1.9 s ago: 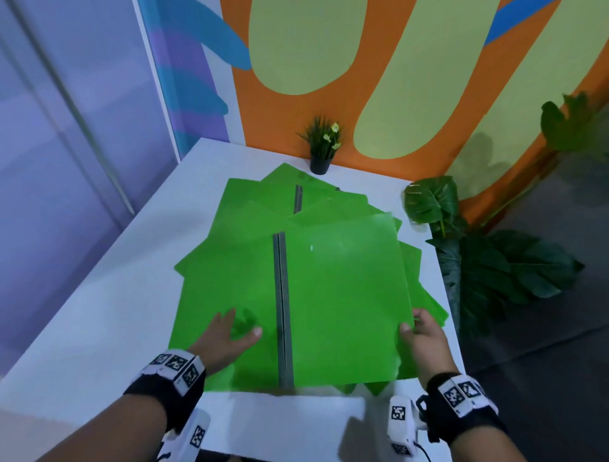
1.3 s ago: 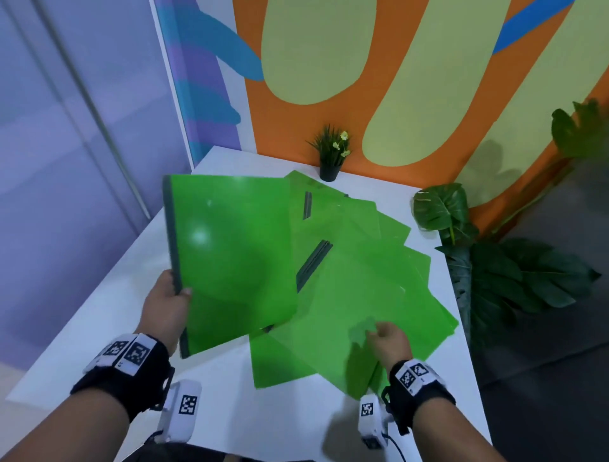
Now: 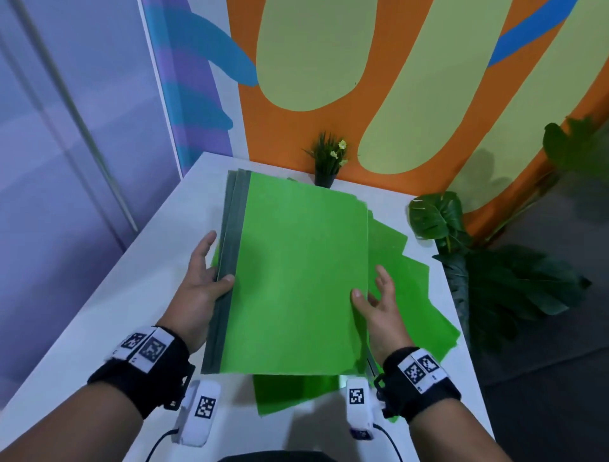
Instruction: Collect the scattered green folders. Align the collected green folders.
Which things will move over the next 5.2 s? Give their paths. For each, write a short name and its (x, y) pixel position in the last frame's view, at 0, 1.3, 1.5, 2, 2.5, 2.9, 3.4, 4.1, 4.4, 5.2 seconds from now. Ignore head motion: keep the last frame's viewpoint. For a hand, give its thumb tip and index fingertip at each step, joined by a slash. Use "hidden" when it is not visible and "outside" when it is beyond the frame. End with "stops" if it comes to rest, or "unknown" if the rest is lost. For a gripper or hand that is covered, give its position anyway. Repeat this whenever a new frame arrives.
green folder with grey spine: (293, 276) (303, 362) (339, 328) (347, 369) (356, 361) (341, 316) (338, 272) (278, 297) (231, 311) (236, 343)
green folder with grey spine: (290, 391) (217, 344) (230, 344) (239, 385) (248, 393) (234, 322) (190, 314) hidden hidden hidden
green folder with grey spine: (428, 324) (428, 324) (428, 324) (428, 324) (428, 324) (428, 324) (428, 324) (428, 324) (341, 291) (329, 348)
left hand: (231, 276)/(220, 233) (214, 356)/(195, 332) (254, 347)/(220, 324) (241, 364)/(237, 337) (271, 335)/(257, 320) (219, 228)/(210, 222) (195, 226)/(193, 229) (228, 299)/(221, 282) (190, 312)/(182, 302) (198, 336)/(172, 324)
right hand: (355, 290)/(373, 266) (353, 346)/(361, 328) (386, 322)/(396, 308) (394, 367)/(408, 351) (404, 353)/(416, 337) (386, 319)/(400, 307) (381, 297)/(397, 282) (341, 299)/(344, 279) (346, 351)/(352, 317) (367, 345)/(374, 339)

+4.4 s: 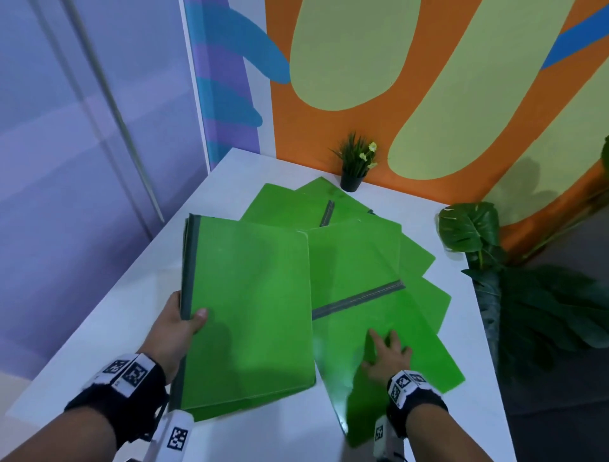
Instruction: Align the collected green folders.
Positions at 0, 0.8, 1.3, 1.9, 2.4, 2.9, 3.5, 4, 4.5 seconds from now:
green folder with grey spine: (247, 310) (249, 341) (203, 243) (236, 162) hidden hidden hidden hidden hidden
green folder with grey spine: (360, 299) (342, 354) (354, 287) (294, 271) (197, 263) (190, 280) (274, 346) (384, 348) (375, 358)
green folder with grey spine: (309, 211) (309, 211) hidden hidden (311, 231) (294, 260) (196, 302) (272, 306) (251, 297)
left hand: (207, 307)/(200, 297) (212, 332)/(189, 317) (159, 253)/(129, 210) (247, 260)/(232, 231) (166, 282)/(147, 260) (155, 297)/(138, 273) (251, 321)/(236, 285) (278, 336)/(250, 313) (236, 321)/(249, 296)
right hand: (361, 362)/(370, 327) (384, 359)/(392, 352) (453, 258)/(446, 242) (387, 248)/(397, 228) (327, 295)/(341, 274) (302, 345)/(302, 314) (347, 337)/(364, 327) (449, 355)/(447, 333) (426, 361)/(425, 347)

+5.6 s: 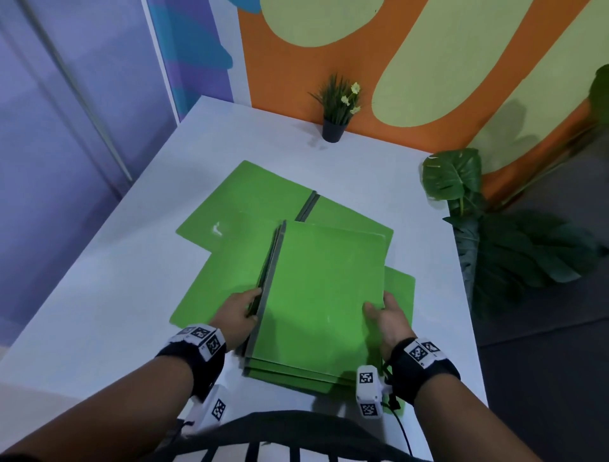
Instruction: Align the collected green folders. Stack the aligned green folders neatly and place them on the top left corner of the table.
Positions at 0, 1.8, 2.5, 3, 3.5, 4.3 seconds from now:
green folder with grey spine: (322, 297) (339, 303) (336, 290) (338, 271) (353, 288) hidden
green folder with grey spine: (224, 281) hidden (175, 232) (166, 244) (257, 261) (236, 298)
green folder with grey spine: (285, 210) (285, 210) (285, 210) (285, 210) (285, 210) (301, 236)
right hand: (364, 304)/(379, 290) (380, 316)/(385, 305) (374, 305)/(381, 293) (381, 288)/(384, 273) (358, 290)/(370, 278) (355, 298)/(371, 293)

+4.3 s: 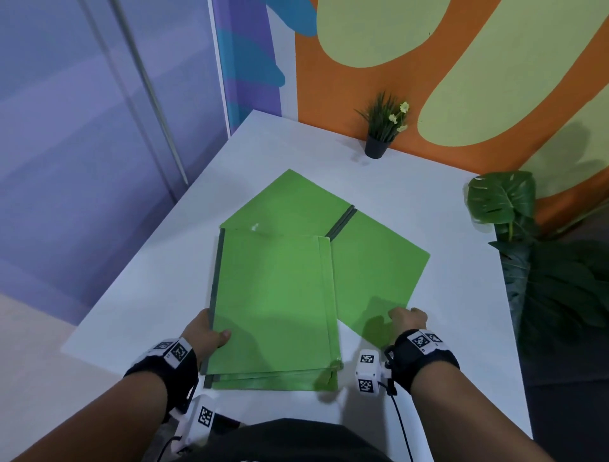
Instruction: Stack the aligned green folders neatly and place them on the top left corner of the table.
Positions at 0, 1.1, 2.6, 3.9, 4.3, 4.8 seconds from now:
green folder with grey spine: (274, 303) (297, 321) hidden hidden hidden hidden
green folder with grey spine: (347, 248) (351, 176) (296, 299) (351, 263) (349, 215) (294, 185)
left hand: (232, 332)/(212, 313) (292, 250)/(261, 220) (244, 307)/(239, 300) (285, 266)/(283, 233) (282, 236)/(277, 224) (234, 221)/(242, 220)
right hand: (392, 316)/(408, 313) (422, 229)/(416, 202) (335, 328)/(339, 316) (387, 282)/(402, 250) (396, 255)/(399, 237) (347, 247)/(345, 232)

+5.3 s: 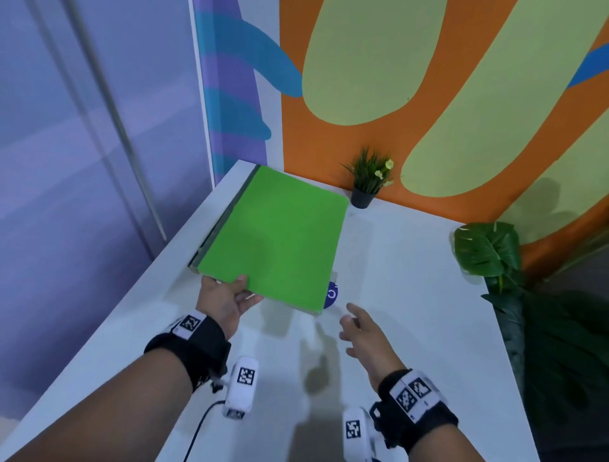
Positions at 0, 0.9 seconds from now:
left hand: (246, 283)/(232, 267) (265, 259)/(256, 256)
right hand: (345, 315)/(343, 304) (368, 380)/(360, 365)

